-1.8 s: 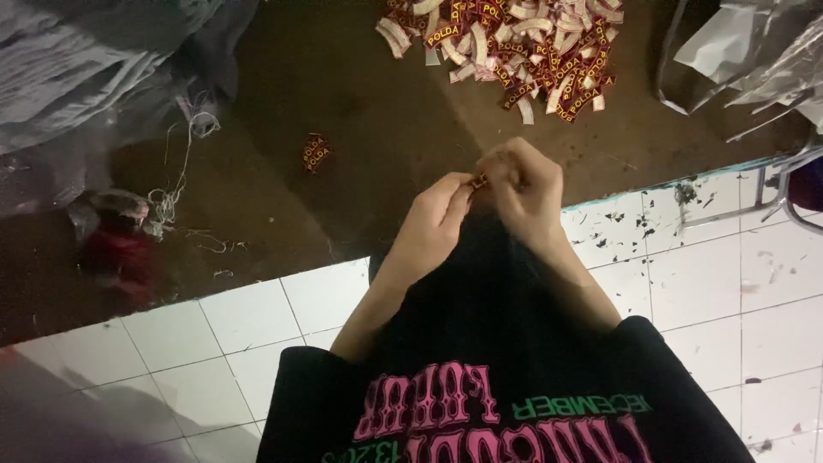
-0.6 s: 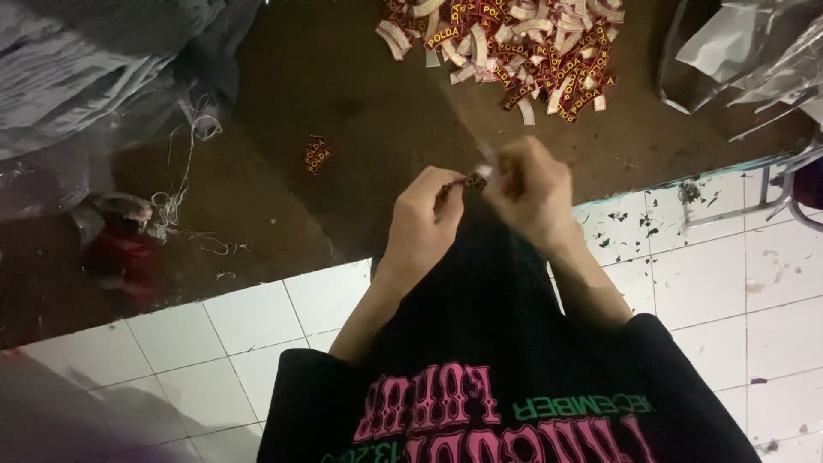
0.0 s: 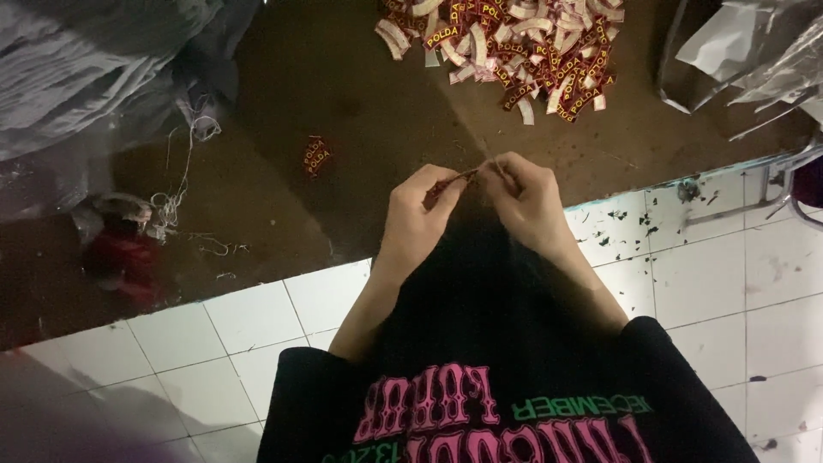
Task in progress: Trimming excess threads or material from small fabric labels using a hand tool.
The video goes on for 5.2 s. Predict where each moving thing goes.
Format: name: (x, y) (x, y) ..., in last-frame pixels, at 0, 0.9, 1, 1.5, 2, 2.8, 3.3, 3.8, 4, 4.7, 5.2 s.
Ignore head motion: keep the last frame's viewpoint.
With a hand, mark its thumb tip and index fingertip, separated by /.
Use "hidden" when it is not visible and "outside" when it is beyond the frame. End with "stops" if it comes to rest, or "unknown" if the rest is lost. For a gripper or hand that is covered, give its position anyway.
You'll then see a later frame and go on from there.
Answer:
metal thread snips: (504, 177) (510, 181) (499, 185) (501, 187) (493, 189) (493, 185) (487, 184) (504, 166) (515, 146) (494, 142) (537, 108)
maroon POLDA fabric label: (446, 185) (450, 179) (450, 177) (455, 176) (456, 172) (453, 163) (455, 164) (464, 180) (464, 191) (345, 149) (340, 156)
left hand: (462, 182)/(463, 185) (457, 184)/(463, 178) (452, 183)/(462, 178) (454, 185)/(464, 178) (448, 184)/(462, 175) (448, 179)/(460, 171) (448, 176)/(456, 173) (455, 187)/(468, 186) (453, 195)/(467, 198) (343, 154)/(344, 153) (350, 167)/(332, 156)
right hand: (488, 178)/(481, 177) (495, 189)/(511, 165) (488, 203)/(502, 179) (487, 202)/(496, 185) (477, 204)/(494, 187) (473, 196)/(486, 186) (472, 198)/(487, 179) (461, 192)/(478, 135) (484, 151)/(490, 158) (476, 158)/(478, 150) (519, 107)/(539, 116)

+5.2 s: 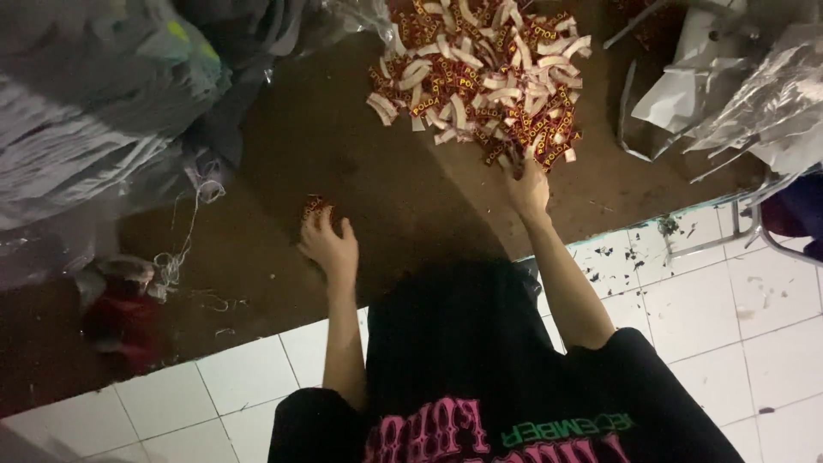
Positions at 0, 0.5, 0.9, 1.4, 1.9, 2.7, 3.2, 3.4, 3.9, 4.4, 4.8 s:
metal thread snips: (514, 161) (533, 196) (530, 217) (517, 236) (483, 257) (481, 251) (476, 251) (477, 251) (483, 246) (478, 248) (473, 247)
maroon POLDA fabric label: hidden (488, 190) (485, 239) (469, 238) (474, 229) (480, 231) (481, 226) (482, 227) (475, 222) stops
left hand: (344, 220)/(327, 211) (463, 230)/(463, 209) (484, 257)/(485, 238) (456, 238)/(460, 244) (447, 236)/(449, 237) (449, 239)/(461, 247) (455, 242)/(467, 244) (450, 242)/(463, 239) (449, 241)/(459, 231) (449, 242)/(453, 234) (450, 245)/(453, 242)
right hand: (498, 161)/(517, 167) (495, 197)/(499, 183) (488, 230)/(498, 198) (486, 247)/(486, 241) (474, 276)/(496, 249) (467, 263)/(476, 246) (466, 269)/(481, 249) (470, 265)/(482, 252) (472, 262)/(488, 243) (468, 264)/(484, 246) (464, 264)/(472, 244)

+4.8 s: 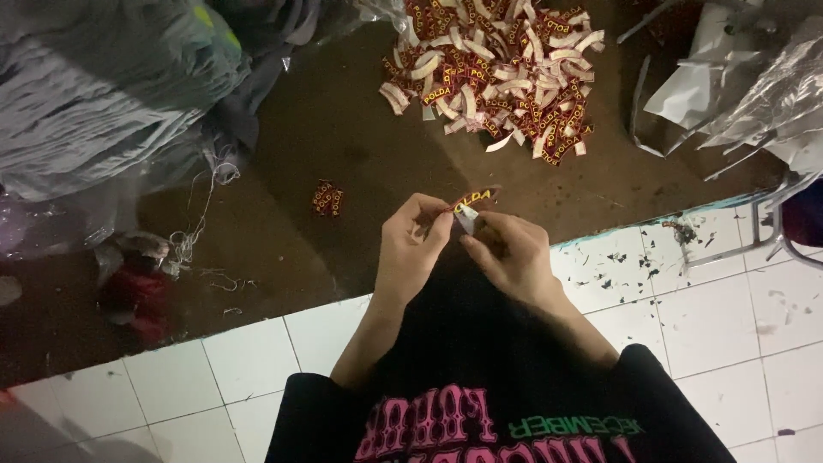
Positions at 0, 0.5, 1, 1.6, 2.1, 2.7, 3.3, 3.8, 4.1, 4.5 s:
maroon POLDA fabric label: (473, 198) (473, 195) (469, 195) (456, 201) (452, 195) (459, 192) stops
left hand: (451, 216)/(455, 215) (446, 214)/(454, 215) (445, 217)/(450, 207) (456, 211)/(462, 205) (445, 209)/(435, 196) (446, 204)/(450, 191) (446, 207)/(453, 201) stops
right hand: (465, 240)/(474, 221) (462, 240)/(472, 221) (470, 229)/(486, 209) (466, 226)/(484, 210) (461, 228)/(479, 212) (468, 225)/(481, 208) (475, 224)/(482, 213) (468, 229)/(482, 209) (472, 231)/(483, 210) (473, 235)/(481, 214)

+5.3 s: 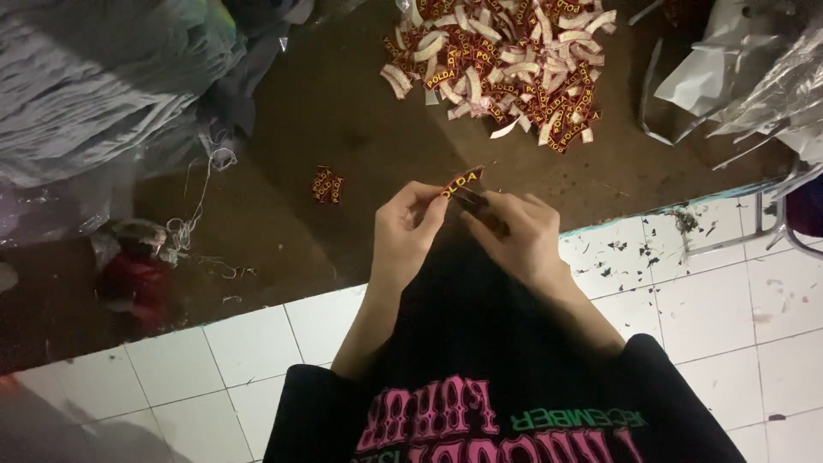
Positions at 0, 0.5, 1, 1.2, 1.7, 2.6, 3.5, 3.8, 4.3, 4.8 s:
metal thread snips: (476, 206) (472, 207) (469, 209) (467, 209) (480, 205) (473, 201) (486, 203) (483, 200) (505, 197) (477, 209)
maroon POLDA fabric label: (459, 183) (455, 188) (457, 191) (456, 189) (455, 189) (454, 201) (461, 201) (448, 196) (456, 201) (458, 202)
left hand: (446, 201)/(450, 197) (440, 203)/(445, 204) (441, 204)/(447, 201) (443, 203)/(447, 202) (441, 204)/(450, 195) (461, 210)/(463, 207) (454, 208)/(462, 202) (439, 202)/(451, 199) (444, 210)/(454, 205) (457, 208)/(463, 202)
right hand: (469, 221)/(478, 199) (465, 216)/(466, 198) (466, 225)/(468, 203) (466, 221)/(467, 200) (472, 217)/(478, 195) (471, 210)/(471, 193) (470, 210)/(477, 189) (474, 222)/(491, 204) (490, 212)/(501, 188) (469, 205)/(472, 200)

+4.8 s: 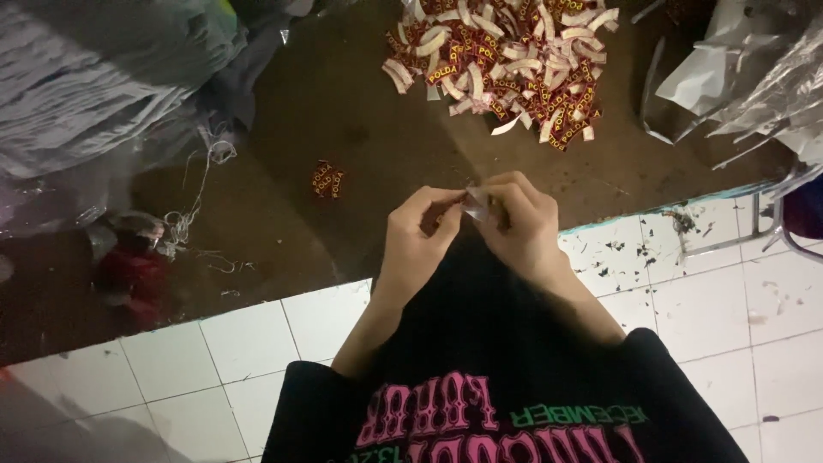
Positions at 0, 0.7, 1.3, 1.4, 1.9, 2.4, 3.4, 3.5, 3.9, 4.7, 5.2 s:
metal thread snips: (481, 206) (483, 199) (482, 202) (482, 202) (472, 207) (479, 208) (530, 179) (526, 185) (496, 216) (490, 215) (483, 208)
maroon POLDA fabric label: (462, 199) (452, 186) (453, 184) (454, 186) (450, 187) (451, 188) (476, 197) (482, 202) (472, 191) stops
left hand: (461, 205)/(467, 198) (443, 197)/(450, 192) (449, 198)/(451, 196) (447, 196)/(449, 194) (442, 197)/(446, 196) (441, 196)/(448, 197) (465, 207)/(468, 202) (469, 209)/(469, 212) (455, 202)/(459, 205) stops
right hand: (473, 202)/(476, 197) (472, 218)/(491, 204) (470, 219)/(488, 205) (470, 219)/(485, 206) (463, 224)/(477, 205) (467, 223)/(480, 208) (504, 180)/(510, 213) (502, 184)/(509, 211) (474, 211)/(482, 197) (472, 223)/(480, 217) (474, 223)/(488, 208)

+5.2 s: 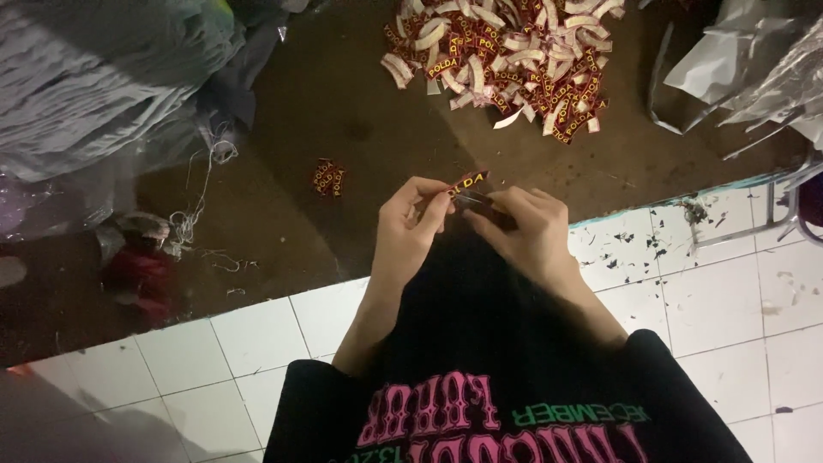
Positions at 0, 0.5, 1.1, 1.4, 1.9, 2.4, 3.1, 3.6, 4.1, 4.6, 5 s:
metal thread snips: (481, 205) (485, 204) (491, 211) (481, 199) (478, 197) (476, 194) (512, 126) (501, 169) (525, 176) (494, 202) (487, 201)
maroon POLDA fabric label: (465, 183) (464, 185) (461, 186) (463, 200) (460, 179) (431, 172) hidden hidden hidden hidden hidden
maroon POLDA label with white backing: (508, 120) (508, 120) (508, 120) (508, 120) (508, 120) (508, 120) (515, 119) (469, 174) (480, 200) (481, 187) (478, 188)
left hand: (448, 199)/(454, 196) (448, 200)/(454, 197) (458, 204)/(462, 199) (458, 204)/(461, 202) (442, 194)/(447, 189) (415, 186)/(419, 179) (372, 182)/(355, 166) (471, 196)/(462, 177) (466, 209)/(469, 205) (456, 198)/(460, 190) (459, 203)/(465, 194)
right hand: (472, 219)/(486, 204) (471, 218)/(487, 207) (470, 199)/(468, 191) (472, 200)/(478, 196) (467, 212)/(481, 193) (466, 212)/(477, 193) (502, 144)/(507, 116) (469, 186)/(488, 149) (490, 181)/(490, 199) (479, 227)/(497, 205) (473, 224)/(491, 206)

